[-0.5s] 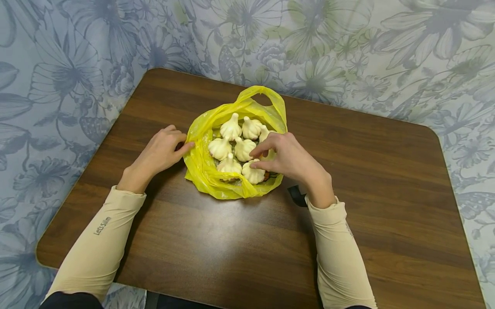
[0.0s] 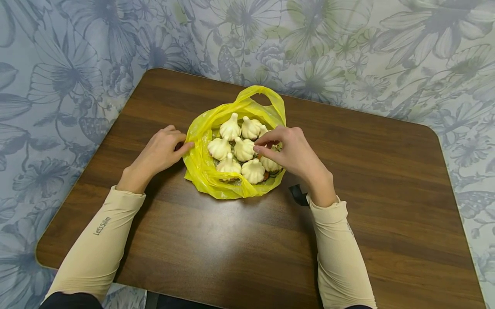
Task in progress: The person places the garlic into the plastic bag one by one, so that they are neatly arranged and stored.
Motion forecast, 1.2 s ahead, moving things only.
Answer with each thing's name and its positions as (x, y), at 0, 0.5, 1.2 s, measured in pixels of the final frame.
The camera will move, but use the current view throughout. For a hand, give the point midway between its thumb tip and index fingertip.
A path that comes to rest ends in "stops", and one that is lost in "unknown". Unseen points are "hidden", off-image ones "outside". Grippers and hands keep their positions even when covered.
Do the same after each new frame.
right hand: (255, 149) (277, 134) (320, 132)

